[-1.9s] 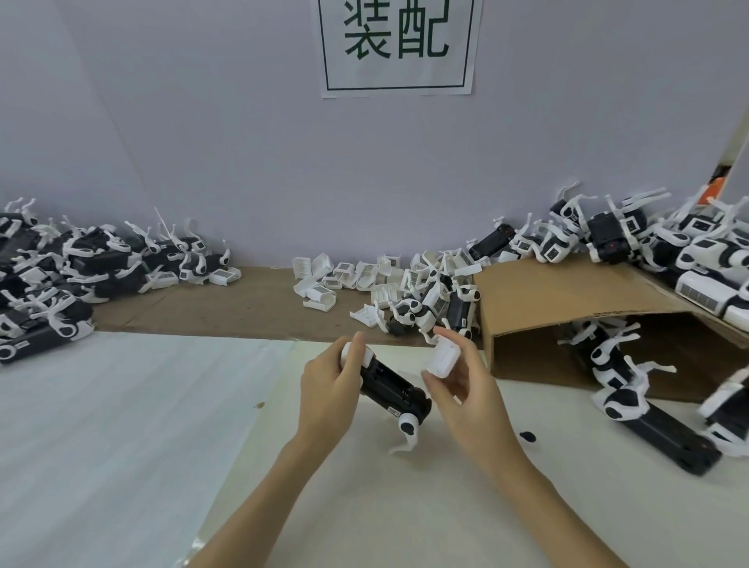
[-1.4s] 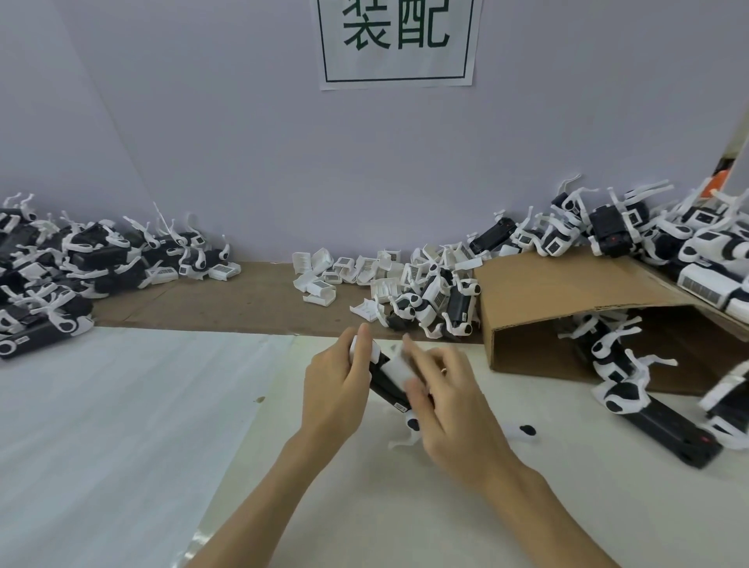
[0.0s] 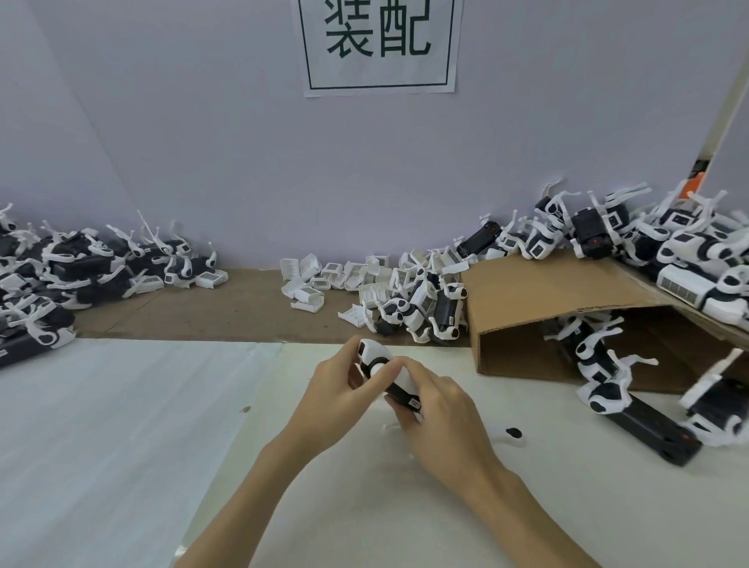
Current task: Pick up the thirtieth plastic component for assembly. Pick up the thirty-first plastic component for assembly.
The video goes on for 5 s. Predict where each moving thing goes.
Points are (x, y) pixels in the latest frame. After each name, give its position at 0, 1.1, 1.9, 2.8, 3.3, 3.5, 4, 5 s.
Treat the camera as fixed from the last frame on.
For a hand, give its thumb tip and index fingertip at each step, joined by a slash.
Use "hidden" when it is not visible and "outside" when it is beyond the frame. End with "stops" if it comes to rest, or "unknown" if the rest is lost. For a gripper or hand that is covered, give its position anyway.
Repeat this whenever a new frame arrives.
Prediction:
black and white robot dog toy: (390, 377) (385, 369) (616, 215) stops
white plastic cover with barcode: (401, 377) (396, 376) (603, 215) stops
black and white robot dog toy: hidden hidden hidden hidden (80, 318) (139, 321) (296, 346) (346, 386)
black and white robot dog toy: hidden hidden hidden (62, 316) (102, 314) (167, 313) (332, 343) (383, 356)
black and white robot dog toy: hidden hidden hidden hidden hidden (96, 322) (250, 349) (296, 335)
left hand: (396, 359)/(385, 366) (382, 363)/(383, 341) (327, 362)/(328, 376) (102, 335)/(58, 303) (108, 334)/(105, 308) (173, 345)/(180, 315) (280, 363)/(322, 318) (350, 356)/(355, 361)
right hand: (388, 392)/(391, 354) (379, 410)/(398, 349) (405, 345)/(387, 346) (320, 329)/(294, 337) (316, 330)/(291, 339) (323, 326)/(299, 334) (423, 364)/(404, 363) (353, 421)/(365, 361)

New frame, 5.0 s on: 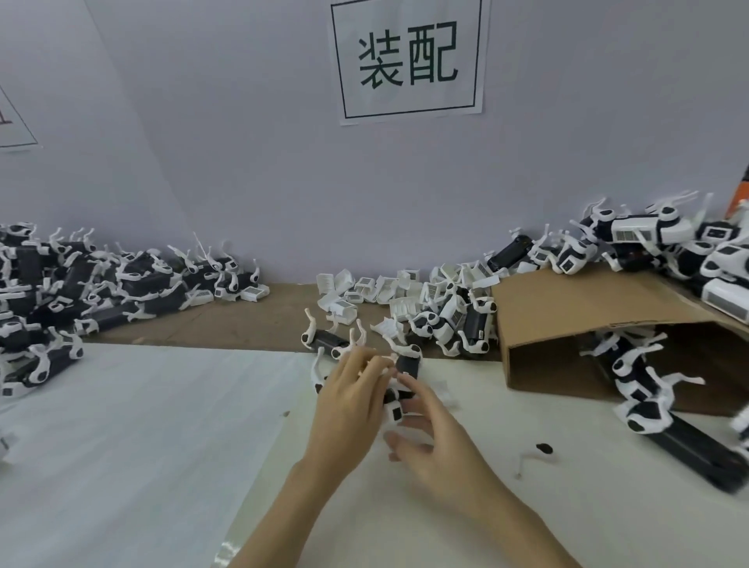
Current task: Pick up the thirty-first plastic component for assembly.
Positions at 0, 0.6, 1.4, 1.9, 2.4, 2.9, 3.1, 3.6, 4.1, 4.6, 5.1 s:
black and white robot dog toy: (377, 395) (420, 382) (441, 381) (443, 372) (468, 377) (427, 390) (425, 388) (367, 406) (387, 403) (401, 387) (406, 402)
left hand: (381, 366)/(386, 371) (391, 367)/(380, 341) (430, 389)/(405, 345) (438, 387)/(418, 350) (424, 393)/(397, 325) (389, 352)/(416, 351) (423, 373)/(412, 363) (286, 349)/(336, 372) (350, 343)/(373, 383) (409, 370)/(388, 349) (440, 403)/(400, 341)
right hand: (383, 428)/(394, 372) (440, 373)/(434, 376) (473, 360)/(458, 347) (482, 354)/(457, 347) (443, 391)/(447, 349) (423, 408)/(424, 362) (416, 412)/(426, 357) (396, 435)/(384, 392) (401, 427)/(405, 389) (429, 394)/(417, 380) (449, 418)/(452, 414)

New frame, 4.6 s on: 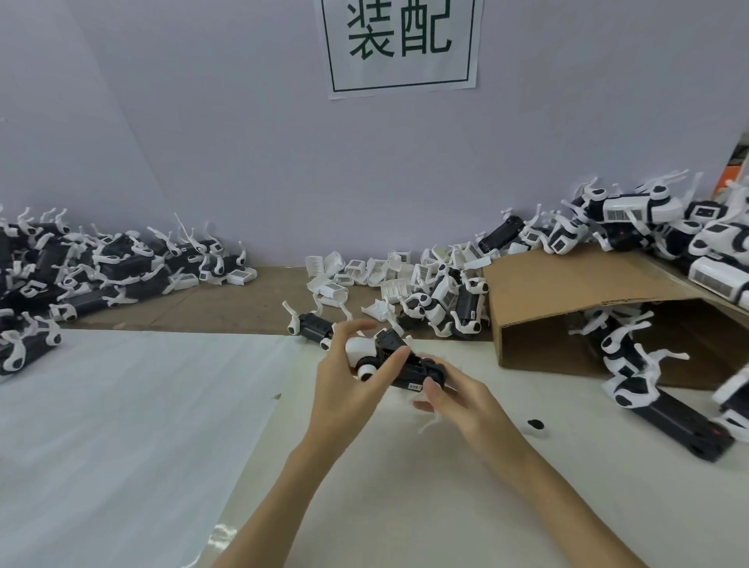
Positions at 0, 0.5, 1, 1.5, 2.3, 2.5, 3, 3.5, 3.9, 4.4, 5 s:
black and white robot dog toy: (396, 367) (402, 382) (397, 369) (397, 370) (404, 378) (409, 381) (410, 387) (408, 382) (410, 390) (420, 395) (411, 385)
white plastic cover with barcode: hidden (448, 393) (466, 357) (482, 346) (455, 347) (422, 369) (415, 375) (419, 381) (423, 386) (428, 392) (420, 389)
left hand: (403, 350)/(382, 329) (435, 382)/(394, 321) (385, 333)/(383, 360) (380, 331)/(384, 364) (385, 332)/(388, 363) (387, 335)/(393, 362) (394, 339)/(398, 360) (400, 338)/(398, 366) (389, 336)/(406, 359) (411, 355)/(412, 365) (413, 366)/(403, 357)
right hand: (424, 374)/(411, 360) (442, 397)/(445, 393) (456, 358)/(458, 347) (482, 343)/(474, 331) (451, 361)/(453, 322) (425, 385)/(413, 343) (405, 405)/(405, 348) (409, 404)/(406, 347) (403, 405)/(404, 346) (423, 373)/(401, 367) (411, 389)/(409, 364)

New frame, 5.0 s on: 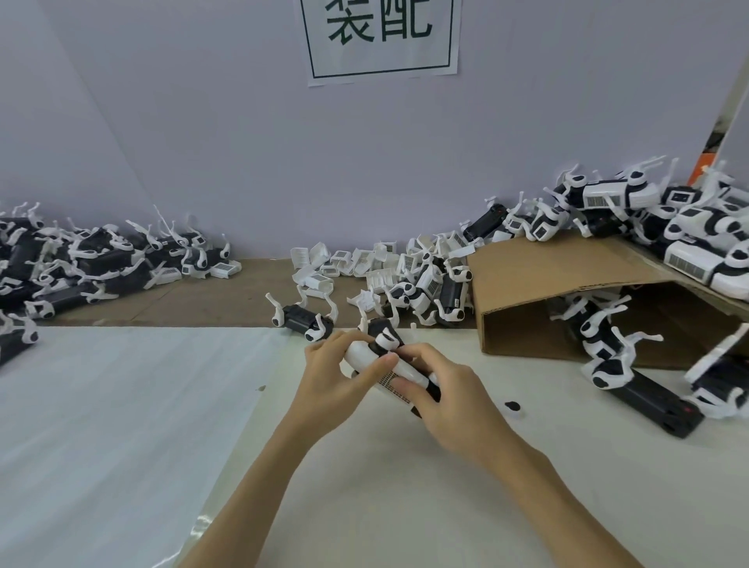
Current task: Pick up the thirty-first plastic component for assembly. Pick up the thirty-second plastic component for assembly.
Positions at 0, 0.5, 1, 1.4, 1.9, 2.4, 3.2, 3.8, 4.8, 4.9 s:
black and white robot dog toy: (390, 371) (392, 361) (400, 353) (409, 369) (411, 310) (630, 163) stops
white plastic cover with barcode: (399, 376) (399, 353) (417, 356) (421, 362) (419, 291) (638, 158) hidden hidden hidden hidden
black and white robot dog toy: (379, 327) (379, 327) (379, 327) (379, 327) (379, 327) (379, 327) (410, 368) (413, 352) (401, 359) (403, 353)
left hand: (394, 354)/(385, 345) (404, 359)/(383, 343) (404, 343)/(381, 346) (390, 328)/(385, 345) (304, 306)/(358, 327) (308, 315)/(350, 346) (387, 340)/(390, 352) (386, 354)/(387, 340) (388, 341)/(379, 312) (391, 340)/(382, 316)
right hand: (392, 377)/(391, 352) (407, 360)/(401, 340) (405, 376)/(403, 329) (403, 379)/(405, 328) (437, 302)/(425, 331) (387, 334)/(423, 305) (450, 336)/(443, 338) (433, 360)/(430, 323) (412, 375)/(409, 347) (414, 376)/(415, 338)

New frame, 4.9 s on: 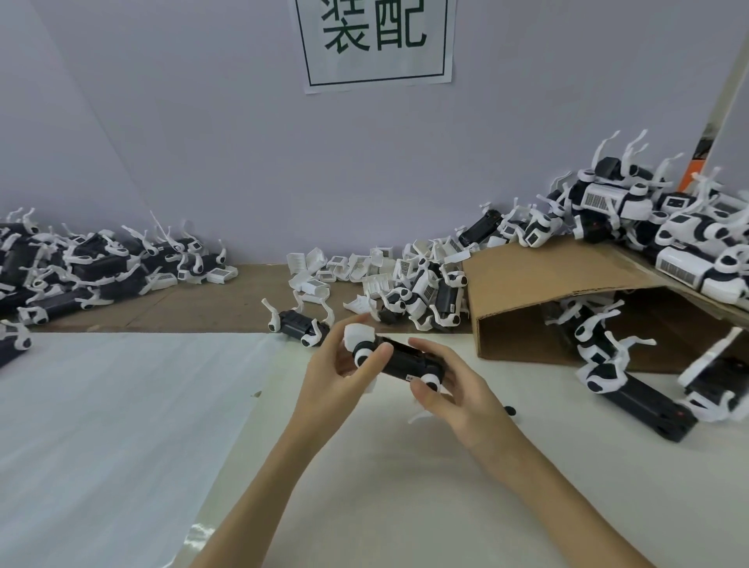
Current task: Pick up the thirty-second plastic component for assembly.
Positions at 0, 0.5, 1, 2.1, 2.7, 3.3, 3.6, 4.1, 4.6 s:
black and white robot dog toy: (397, 358) (416, 375) (377, 395) (381, 362) (318, 385) (327, 369) (335, 371) (375, 376) (392, 386)
white plastic cover with barcode: (358, 305) (358, 305) (358, 305) (358, 305) (340, 305) (343, 324) (404, 334) (441, 352) (405, 372)
left hand: (387, 345)/(377, 321) (405, 363)/(419, 341) (315, 330)/(361, 374) (363, 325)/(364, 333) (253, 321)/(301, 360) (268, 318)/(314, 344) (278, 319)/(320, 346) (327, 327)/(358, 355) (359, 336)/(379, 348)
right hand: (409, 381)/(411, 343) (421, 393)/(414, 347) (375, 423)/(392, 366) (409, 363)/(405, 365) (356, 306)/(340, 313) (359, 328)/(360, 327) (411, 360)/(411, 355) (433, 346)/(440, 345) (393, 380)/(392, 350)

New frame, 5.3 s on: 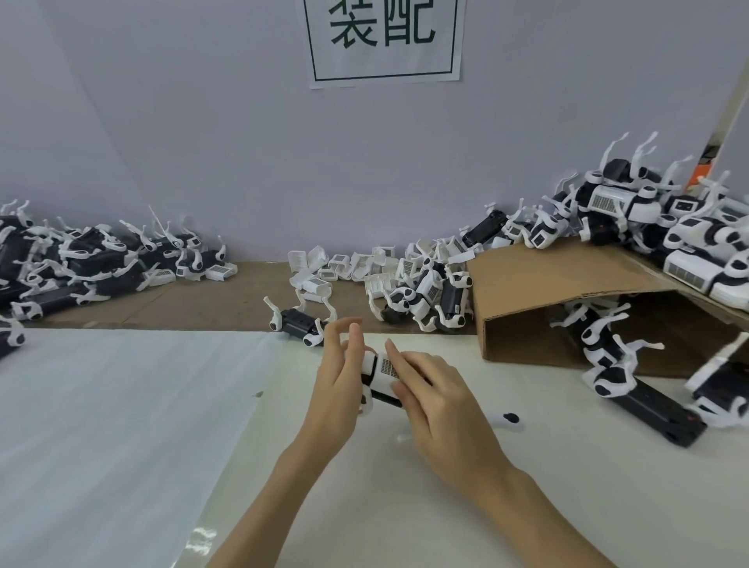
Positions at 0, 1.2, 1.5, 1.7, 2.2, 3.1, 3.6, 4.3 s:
black and white robot dog toy: (384, 378) (398, 366) (400, 365) (397, 363) (402, 380) (402, 378) (400, 369) (404, 367)
white plastic cover with barcode: (389, 372) (410, 358) (413, 360) (411, 365) (407, 378) (414, 384) (413, 372) (415, 362)
left hand: (356, 321)/(370, 323) (422, 379)/(403, 336) (424, 375)/(403, 336) (421, 373)/(399, 337) (395, 383)/(396, 335) (408, 359)/(401, 354) (399, 357)/(396, 351) (396, 351)/(380, 352)
right hand: (394, 379)/(393, 338) (410, 388)/(408, 337) (413, 387)/(411, 332) (414, 379)/(410, 330) (404, 393)/(399, 357) (398, 390)/(401, 380) (392, 404)/(411, 353) (401, 397)/(409, 353)

